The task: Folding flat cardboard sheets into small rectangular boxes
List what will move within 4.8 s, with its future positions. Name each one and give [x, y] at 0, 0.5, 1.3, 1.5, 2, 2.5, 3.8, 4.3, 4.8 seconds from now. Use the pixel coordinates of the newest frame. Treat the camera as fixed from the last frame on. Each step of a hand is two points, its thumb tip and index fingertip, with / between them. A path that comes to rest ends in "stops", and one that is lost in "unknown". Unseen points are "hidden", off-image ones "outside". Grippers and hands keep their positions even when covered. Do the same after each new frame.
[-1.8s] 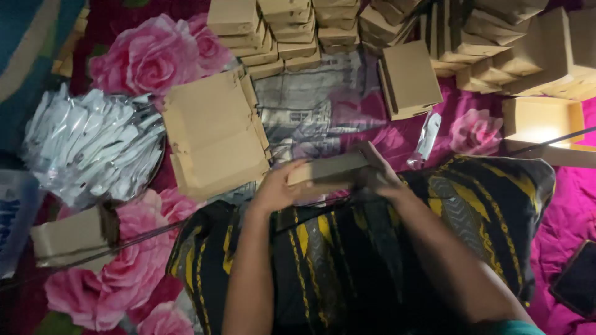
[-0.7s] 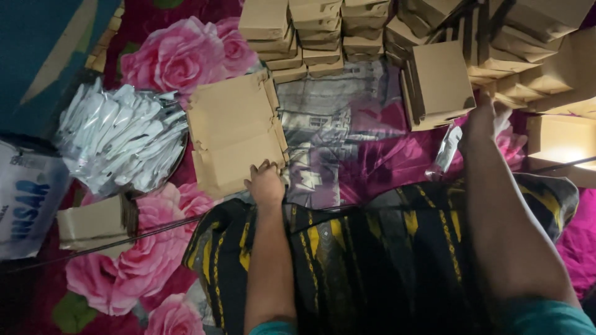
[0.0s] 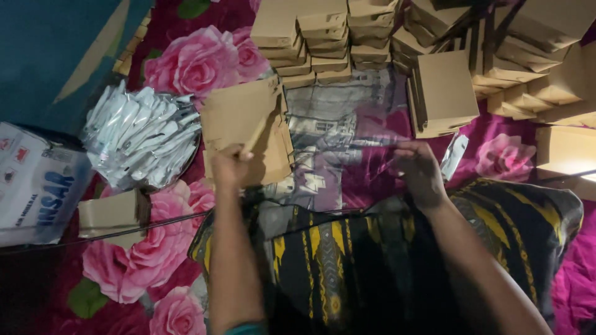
brown cardboard box blank: [255, 140] [335, 183] [336, 212] [334, 206] [358, 223] [364, 225] [377, 223] [404, 143] [351, 172]
left hand: [253, 151]/[247, 153] [364, 260]/[366, 251] [370, 294]/[372, 285] [365, 248]/[366, 232] [350, 175]/[355, 166] [360, 194]/[352, 175] [350, 175]/[350, 169] [344, 205]/[336, 180] [327, 210]/[321, 195]
right hand: [395, 158]/[397, 146] [381, 165]/[385, 136] [372, 185]/[362, 175] [362, 171]/[361, 184] [372, 183]/[353, 173] [373, 193]/[364, 163] [376, 189]/[370, 189] [354, 191]/[345, 192] [337, 201]/[346, 178]

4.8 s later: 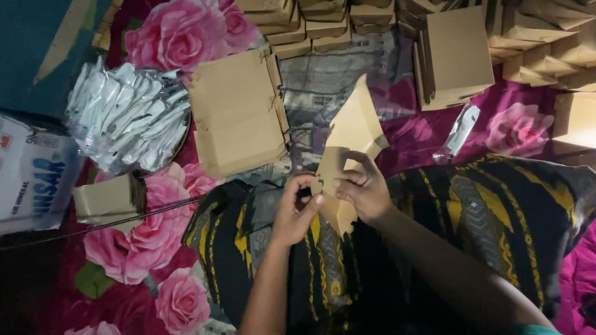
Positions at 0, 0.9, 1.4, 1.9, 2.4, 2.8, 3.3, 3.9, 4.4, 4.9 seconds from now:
brown cardboard box blank: [346, 154] [345, 162] [345, 163] [346, 164] [346, 164] [342, 162] [334, 158] [342, 163] [303, 153] [328, 138]
left hand: [322, 194]/[316, 178] [322, 193]/[315, 197] [323, 195]/[315, 195] [311, 191]/[320, 172] [322, 191]/[318, 170] [337, 204]/[319, 175] [269, 179]/[276, 166] [319, 215]/[317, 196] [262, 167]/[266, 149] [318, 126]/[335, 126]
right hand: [333, 183]/[343, 158] [331, 193]/[339, 177] [332, 194]/[336, 175] [335, 198]/[339, 174] [337, 197]/[339, 173] [333, 192]/[334, 176] [341, 196]/[327, 172] [351, 161]/[356, 141] [415, 167]/[392, 143] [332, 187]/[352, 127]

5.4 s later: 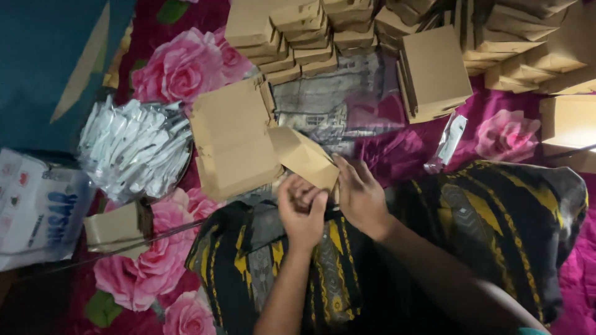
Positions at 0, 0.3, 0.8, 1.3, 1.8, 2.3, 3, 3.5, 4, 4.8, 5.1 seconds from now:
brown cardboard box blank: [309, 163] [302, 168] [311, 178] [317, 178] [318, 181] [326, 130] [302, 160] [301, 164] [300, 177] [306, 169] [305, 166]
left hand: [325, 191]/[300, 173] [304, 181]/[301, 169] [312, 191]/[312, 187] [318, 191]/[320, 195] [324, 196]/[326, 197] [347, 193]/[357, 190] [320, 189]/[310, 160] [313, 180]/[294, 155] [299, 176]/[289, 163] [308, 181]/[303, 168] [307, 181]/[304, 169]
right hand: [343, 174]/[334, 158] [326, 216]/[324, 167] [334, 200]/[335, 189] [339, 195]/[343, 188] [338, 196]/[345, 172] [351, 196]/[348, 149] [335, 194]/[347, 137] [323, 213]/[308, 186] [320, 222]/[315, 207] [320, 197]/[327, 188] [325, 186]/[332, 188]

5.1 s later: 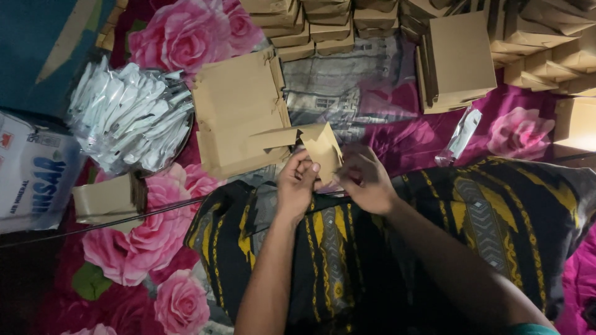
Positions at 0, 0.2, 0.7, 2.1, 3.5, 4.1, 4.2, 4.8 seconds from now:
brown cardboard box blank: [315, 149] [315, 147] [318, 152] [314, 157] [313, 158] [347, 150] [353, 144] [311, 149]
left hand: [315, 166]/[312, 152] [315, 165]/[313, 152] [325, 170]/[326, 161] [324, 179]/[317, 180] [328, 175]/[327, 171] [346, 191]/[347, 195] [341, 189]/[341, 196] [294, 157]/[271, 137]
right hand: [336, 171]/[344, 174] [341, 171]/[346, 172] [340, 175]/[345, 171] [348, 160]/[345, 170] [340, 175]/[348, 155] [371, 147]/[385, 109] [377, 143]/[386, 117] [349, 166]/[344, 159]

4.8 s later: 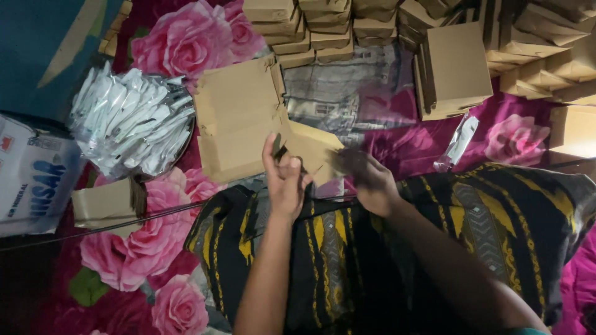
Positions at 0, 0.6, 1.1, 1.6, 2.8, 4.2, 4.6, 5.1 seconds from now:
brown cardboard box blank: [311, 154] [310, 145] [314, 141] [310, 139] [309, 138] [311, 138] [313, 138] [305, 139]
left hand: [294, 161]/[272, 141] [312, 163]/[302, 147] [325, 175]/[316, 159] [334, 178]/[326, 159] [333, 181]/[331, 162] [331, 179]/[336, 163] [335, 180]/[334, 164] [321, 163]/[304, 144]
right hand: [348, 171]/[344, 164] [332, 189]/[327, 175] [337, 182]/[341, 178] [345, 183]/[342, 180] [352, 182]/[349, 180] [351, 178]/[349, 179] [346, 177]/[348, 171] [325, 201]/[338, 159]

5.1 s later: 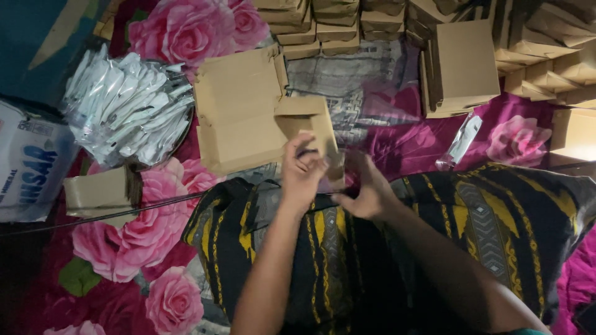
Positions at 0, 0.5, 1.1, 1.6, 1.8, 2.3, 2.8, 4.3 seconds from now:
brown cardboard box blank: [312, 133] [327, 155] [308, 141] [334, 163] [333, 149] [342, 157] [341, 155] [332, 161]
left hand: [327, 158]/[310, 138] [321, 156]/[269, 125] [335, 167]/[343, 158] [321, 154]/[325, 157] [322, 154]/[325, 159] [339, 175]/[340, 178] [344, 170]/[341, 168] [344, 169]/[347, 159]
right hand: [329, 197]/[344, 155] [366, 163]/[367, 148] [351, 172]/[356, 146] [355, 164]/[348, 156] [352, 169]/[344, 160] [352, 166]/[354, 170] [353, 167]/[353, 165] [362, 162]/[361, 159]

